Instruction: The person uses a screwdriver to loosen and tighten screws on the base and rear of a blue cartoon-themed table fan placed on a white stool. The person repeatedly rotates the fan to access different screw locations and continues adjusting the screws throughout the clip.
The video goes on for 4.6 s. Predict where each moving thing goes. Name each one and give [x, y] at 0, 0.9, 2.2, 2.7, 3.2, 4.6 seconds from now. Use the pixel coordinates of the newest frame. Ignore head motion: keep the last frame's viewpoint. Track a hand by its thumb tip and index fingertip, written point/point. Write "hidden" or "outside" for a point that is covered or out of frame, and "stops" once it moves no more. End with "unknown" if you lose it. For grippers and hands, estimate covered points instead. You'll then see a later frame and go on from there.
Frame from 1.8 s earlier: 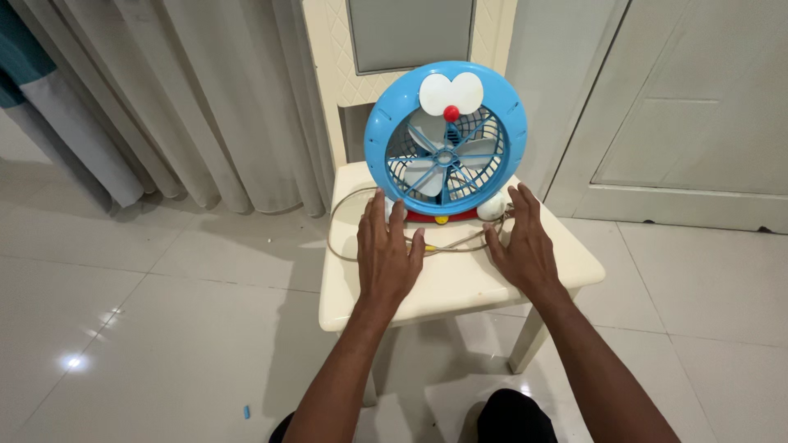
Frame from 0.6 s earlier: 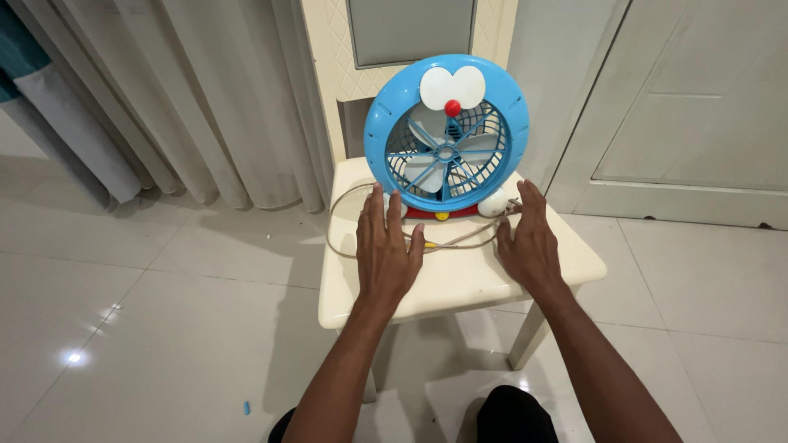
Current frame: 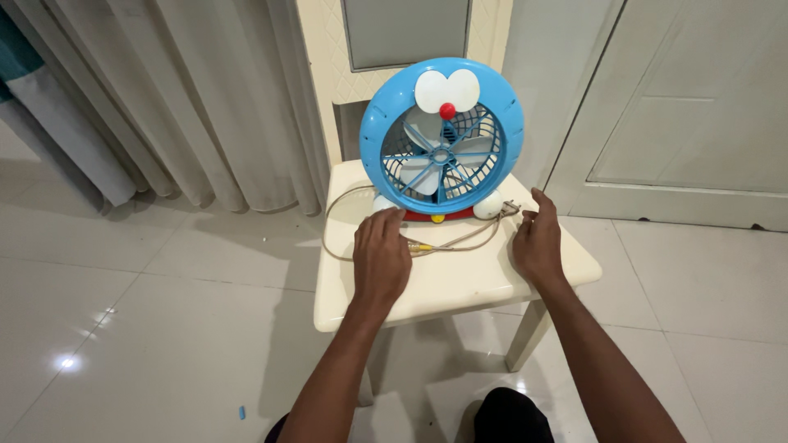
small yellow screwdriver: [424, 247] [423, 242] [488, 246] [423, 255] [320, 59] [339, 88]
beige power cord with plug: [324, 240] [326, 252] [366, 264] [338, 263] [458, 262] [516, 94]
left hand: [398, 236]/[400, 211] [414, 250]/[420, 238] [464, 254]/[470, 246] [412, 264]/[415, 242] [315, 70]/[314, 56] [361, 75]/[389, 72]
right hand: [529, 223]/[536, 191] [496, 236]/[507, 208] [510, 219]/[512, 215] [513, 228]/[514, 216] [531, 189]/[537, 178] [577, 104]/[583, 107]

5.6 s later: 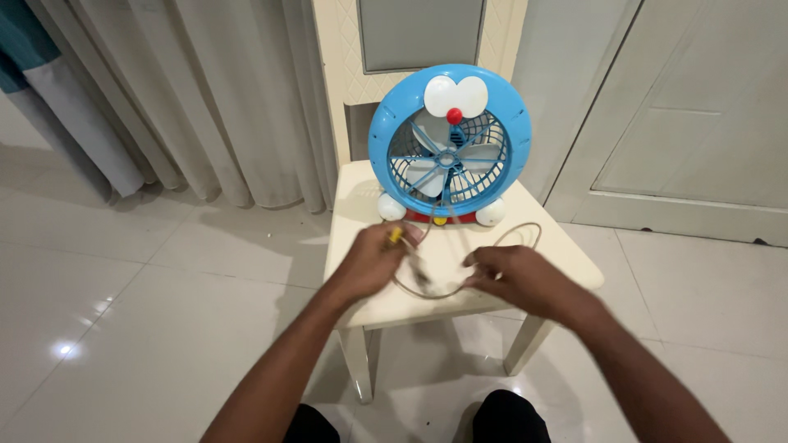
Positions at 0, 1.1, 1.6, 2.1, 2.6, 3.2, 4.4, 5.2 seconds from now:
small yellow screwdriver: [395, 235] [234, 165] [253, 184] hidden hidden [347, 225] [399, 226] [402, 229]
beige power cord with plug: [443, 295] [350, 231] [306, 223] [321, 222] [323, 217] [319, 222] stops
left hand: [413, 230]/[420, 237] [228, 179]/[232, 164] [232, 197]/[238, 183] [286, 293]/[286, 283] [297, 329]/[291, 317] [356, 228]/[351, 216] [408, 233]/[384, 214] [401, 234]/[382, 210]
right hand: [473, 287]/[469, 268] [487, 182]/[500, 170] [493, 189]/[500, 175] [495, 195]/[493, 193] [498, 193]/[494, 198] [500, 192]/[496, 197] [491, 201]/[499, 193] [489, 200]/[495, 192]

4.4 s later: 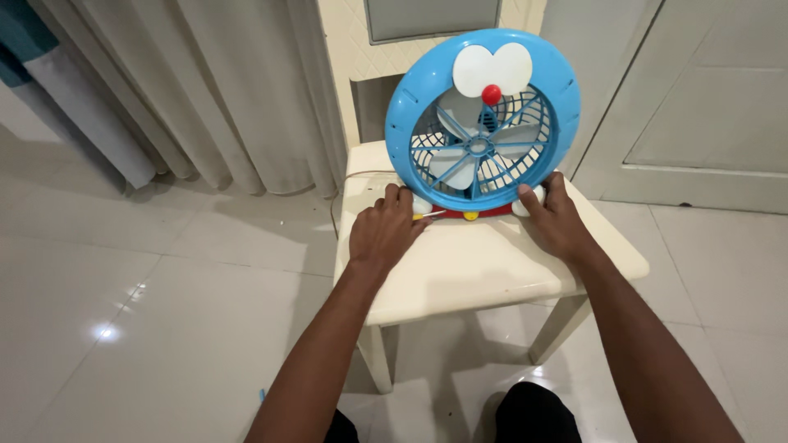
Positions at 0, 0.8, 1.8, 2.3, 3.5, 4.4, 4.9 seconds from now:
blue cartoon table fan: [481, 129] [480, 129] [481, 126] [476, 127] [481, 128] [473, 135] [461, 137]
small yellow screwdriver: [419, 217] [422, 219] [422, 215] [426, 211] [410, 210] [455, 242] [458, 247]
left hand: [428, 224]/[401, 203] [420, 225]/[399, 199] [418, 221]/[399, 189] [417, 217]/[398, 190] [424, 214]/[406, 182] [468, 249]/[444, 224] [467, 254]/[458, 229]
right hand: [521, 187]/[530, 177] [519, 186]/[525, 176] [517, 188]/[526, 181] [511, 190]/[526, 182] [505, 217]/[538, 186] [496, 196]/[514, 174] [500, 196]/[496, 191]

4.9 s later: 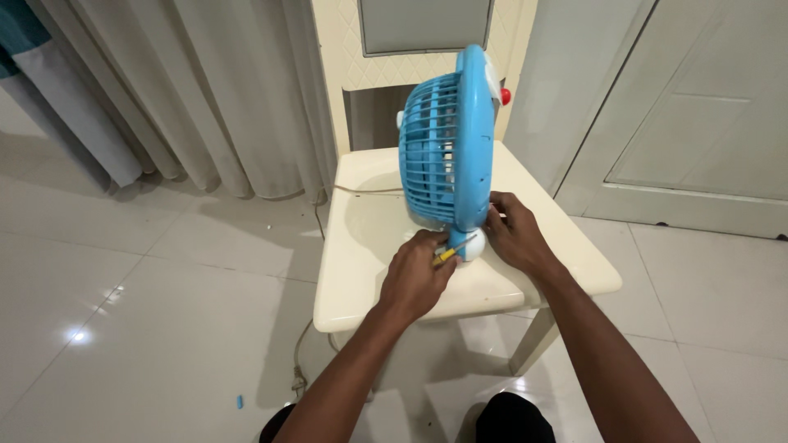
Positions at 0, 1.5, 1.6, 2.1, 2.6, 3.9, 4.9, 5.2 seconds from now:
blue cartoon table fan: [453, 150] [458, 141] [460, 138] [454, 136] [456, 132] [454, 134] [457, 131] [458, 129]
small yellow screwdriver: [447, 255] [442, 233] [444, 230] [454, 230] [461, 234] [479, 225] stops
left hand: [456, 262]/[448, 237] [440, 255]/[439, 219] [442, 251]/[441, 216] [448, 249]/[449, 227] [453, 253]/[449, 238] [470, 245]/[466, 228] [474, 243]/[466, 240] [477, 240]/[470, 235]
right hand: [489, 207]/[485, 202] [492, 227]/[496, 204] [494, 224]/[496, 202] [483, 224]/[495, 201] [495, 218]/[495, 192] stops

